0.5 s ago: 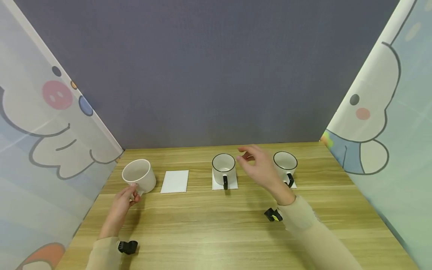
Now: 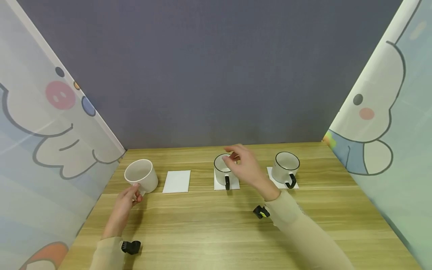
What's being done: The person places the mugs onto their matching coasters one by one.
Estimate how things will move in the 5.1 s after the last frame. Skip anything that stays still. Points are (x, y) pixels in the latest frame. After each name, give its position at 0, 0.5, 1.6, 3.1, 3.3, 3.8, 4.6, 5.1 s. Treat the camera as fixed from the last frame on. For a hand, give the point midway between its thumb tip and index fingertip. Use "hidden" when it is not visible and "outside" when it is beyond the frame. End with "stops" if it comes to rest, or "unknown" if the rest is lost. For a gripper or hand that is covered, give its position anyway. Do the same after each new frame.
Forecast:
right hand: (222, 155) (208, 154) (187, 161) (182, 185) stops

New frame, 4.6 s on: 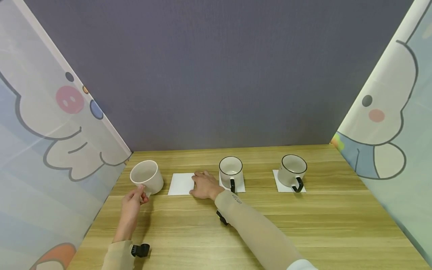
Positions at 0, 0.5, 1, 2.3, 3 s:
plain white mug: (147, 178) (151, 174) (162, 172) (177, 174) (178, 174)
left hand: (139, 193) (142, 191) (153, 189) (170, 191) (173, 190)

